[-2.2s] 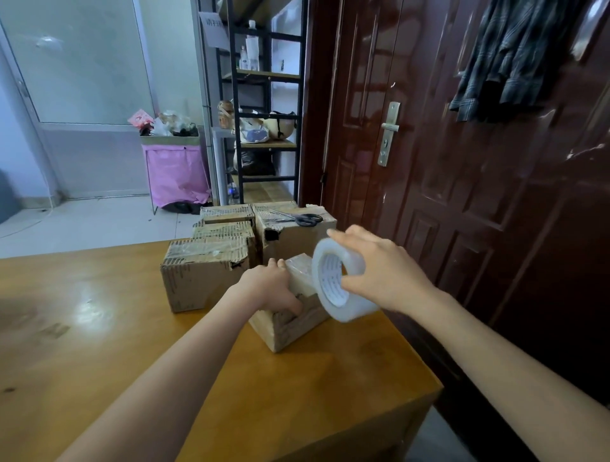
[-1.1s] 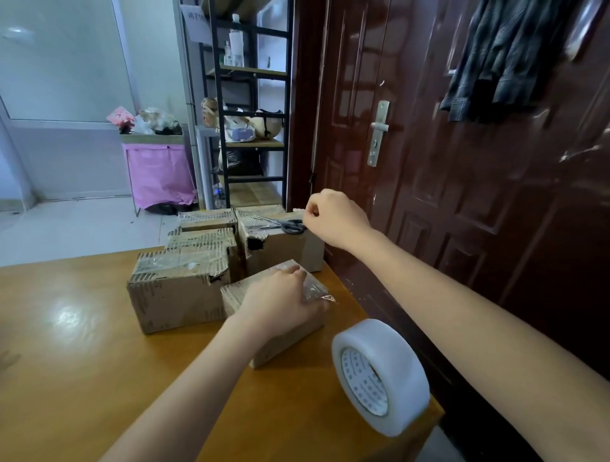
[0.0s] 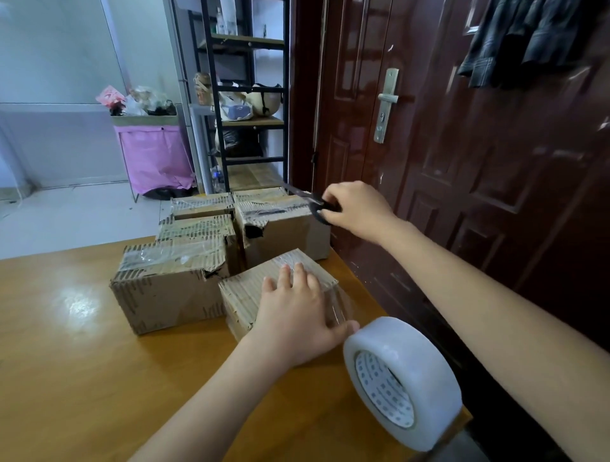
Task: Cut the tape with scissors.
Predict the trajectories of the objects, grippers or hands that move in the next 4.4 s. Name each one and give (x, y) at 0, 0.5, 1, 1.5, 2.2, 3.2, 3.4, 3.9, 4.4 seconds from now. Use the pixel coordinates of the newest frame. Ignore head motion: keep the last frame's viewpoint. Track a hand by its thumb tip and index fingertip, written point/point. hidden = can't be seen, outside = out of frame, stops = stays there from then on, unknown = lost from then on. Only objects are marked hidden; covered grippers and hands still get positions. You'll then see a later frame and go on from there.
black-handled scissors: (313, 201) (372, 270) (394, 281) (383, 281) (383, 285) (320, 189) (296, 199) (294, 208) (294, 208)
left hand: (355, 322)/(307, 267) (354, 324)/(306, 265) (353, 323)/(306, 264) (352, 323)/(306, 265) (353, 322)/(306, 264) (352, 322)/(306, 263) (352, 321)/(306, 264) (352, 321)/(306, 264) (349, 310)/(304, 271)
right hand: (319, 210)/(326, 206) (380, 283)/(381, 263) (399, 301)/(401, 263) (396, 289)/(391, 262) (400, 291)/(396, 275) (330, 196)/(331, 194) (312, 196)/(308, 191) (338, 278)/(350, 280) (353, 313)/(362, 329)

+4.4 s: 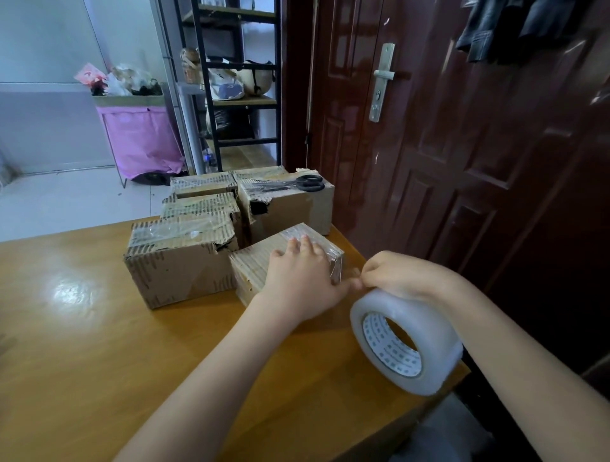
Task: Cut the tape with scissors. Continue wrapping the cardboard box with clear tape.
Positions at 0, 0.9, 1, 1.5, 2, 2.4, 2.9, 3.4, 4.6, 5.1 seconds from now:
small cardboard box: (283, 269) (284, 272) (285, 271) (295, 280) stops
roll of clear tape: (406, 341) (413, 351) stops
left hand: (357, 278)/(310, 244) (330, 270)/(314, 232) (341, 269)/(315, 232) (292, 198)/(289, 209) (287, 298)/(282, 264) (287, 289)/(284, 273) (283, 284)/(283, 270) (285, 289)/(294, 270) (287, 288)/(290, 275) (288, 289)/(290, 277)
right hand: (360, 281)/(368, 296) (369, 284)/(369, 297) (367, 285)/(369, 297) (376, 284)/(368, 297) (372, 284)/(367, 298) stops

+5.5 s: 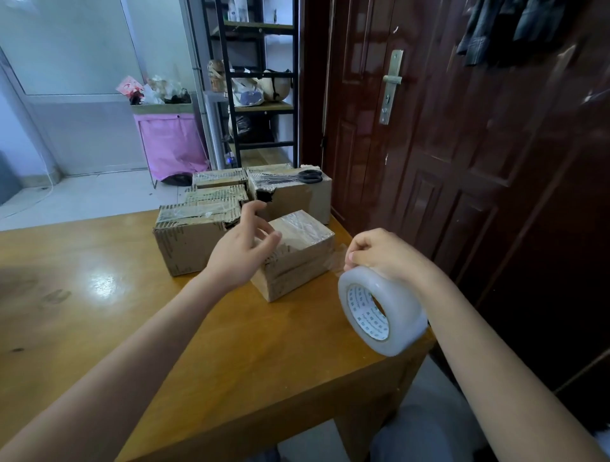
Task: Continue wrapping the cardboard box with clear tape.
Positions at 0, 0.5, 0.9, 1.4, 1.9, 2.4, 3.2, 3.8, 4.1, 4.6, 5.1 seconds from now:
small cardboard box: (291, 254) (300, 277) (309, 295) (309, 295) (309, 295) (309, 295) (309, 295) (309, 295) (309, 295) (334, 285) (301, 293)
roll of clear tape: (382, 311) (391, 315) (392, 320) (407, 289) (407, 219) (411, 237) (418, 310) (392, 315) (395, 316) (402, 252) (324, 241)
left hand: (282, 231)/(269, 205) (308, 263)/(285, 250) (379, 263)/(346, 272) (395, 230)/(374, 241) (331, 228)/(338, 239) (294, 218)/(299, 237) (249, 257)/(247, 276) (268, 292)/(274, 292) (264, 272)/(259, 269) (350, 293)/(338, 238) (312, 276)/(318, 236)
right hand: (351, 257)/(346, 267) (364, 253)/(361, 265) (368, 261)/(365, 271) (417, 232)/(418, 197) (420, 229)/(463, 185) (438, 247)/(418, 186) (429, 303)/(370, 276) (390, 302)/(343, 287) (393, 303)/(344, 288) (390, 239)/(366, 214) (289, 226)/(276, 208)

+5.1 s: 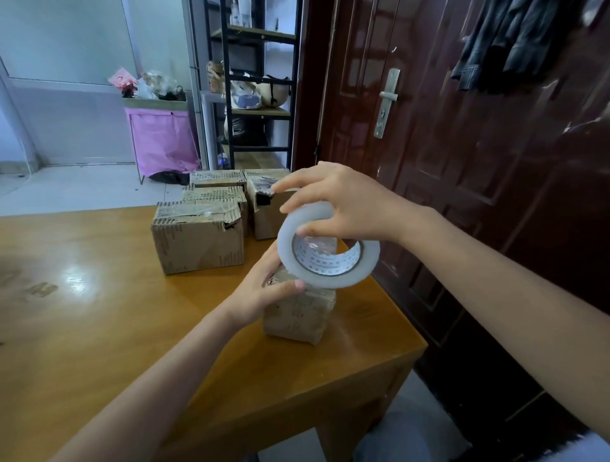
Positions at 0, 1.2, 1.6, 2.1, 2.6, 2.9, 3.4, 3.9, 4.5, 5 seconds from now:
small cardboard box: (302, 296) (297, 288) (286, 281) (265, 281) (266, 290) (267, 287) (285, 290) (305, 298) (299, 292) (297, 283)
roll of clear tape: (328, 246) (428, 323) (420, 310) (348, 305) (345, 299) (341, 300) (362, 262) (311, 240) (352, 240) (417, 306)
left hand: (315, 280)/(321, 241) (292, 277)/(305, 253) (262, 269)/(279, 247) (223, 296)/(243, 267) (285, 260)/(273, 218) (308, 320)/(307, 247) (325, 305)/(325, 249) (307, 289)/(301, 239) (301, 290)/(300, 249) (292, 288)/(291, 250)
right hand: (295, 230)/(282, 212) (430, 309)/(372, 296) (405, 290)/(355, 288) (342, 286)/(295, 288) (336, 276)/(292, 281) (347, 285)/(297, 246) (378, 265)/(357, 209) (321, 237)/(295, 188) (375, 244)/(328, 199) (426, 285)/(362, 287)

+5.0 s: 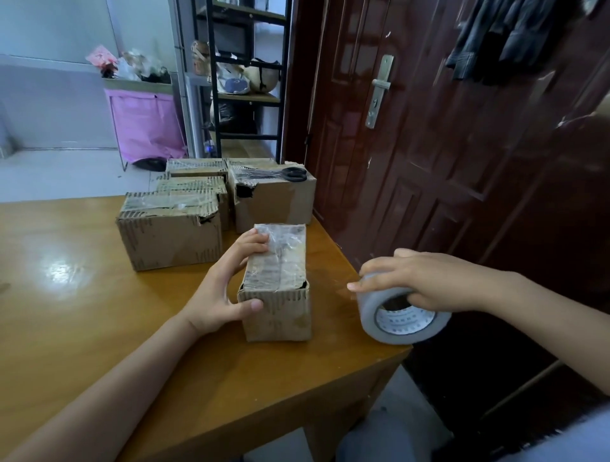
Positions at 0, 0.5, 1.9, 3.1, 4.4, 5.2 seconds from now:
small cardboard box: (277, 283) (255, 277) (315, 288) (297, 302) (327, 292) (328, 290)
roll of clear tape: (403, 309) (354, 302) (394, 276) (382, 293) (451, 331) (411, 338)
left hand: (268, 291)/(271, 248) (232, 298)/(234, 248) (361, 309)/(354, 237) (320, 349)/(360, 262) (333, 308)/(341, 252) (367, 326)/(392, 254)
right hand: (413, 286)/(345, 288) (358, 276)/(297, 279) (374, 253)/(330, 234) (407, 292)/(398, 246) (469, 299)/(393, 283) (425, 303)/(365, 288)

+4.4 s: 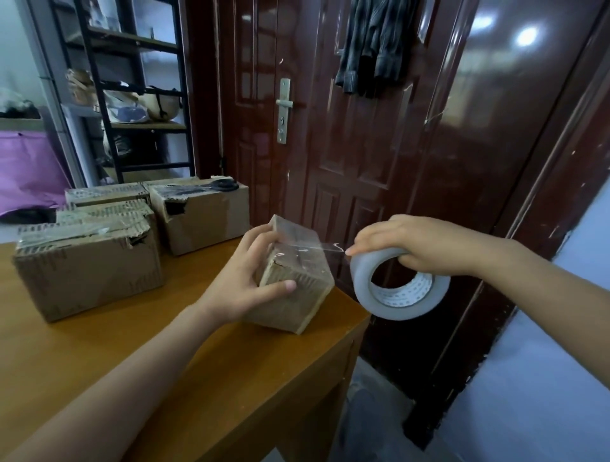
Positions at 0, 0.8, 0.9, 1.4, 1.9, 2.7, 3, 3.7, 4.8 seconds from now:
small cardboard box: (290, 276) (288, 279) (289, 278) (313, 286) (312, 285) (309, 276) (307, 272) (292, 269) (280, 271)
roll of clear tape: (399, 281) (370, 300) (375, 292) (329, 237) (331, 237) (414, 307) (415, 287) (360, 242) (371, 276)
left hand: (301, 286)/(293, 238) (332, 301)/(336, 232) (330, 299)/(332, 237) (319, 281)/(299, 247) (314, 287)/(309, 241) (309, 291)/(313, 260) (303, 280)/(301, 255) (310, 269)/(298, 222) (288, 264)/(290, 246)
right hand: (405, 252)/(345, 254) (373, 267)/(321, 268) (374, 260)/(320, 263) (328, 215)/(318, 179) (337, 236)/(346, 191) (415, 280)/(369, 292) (414, 261)/(365, 269) (359, 216)/(307, 211) (384, 255)/(329, 254)

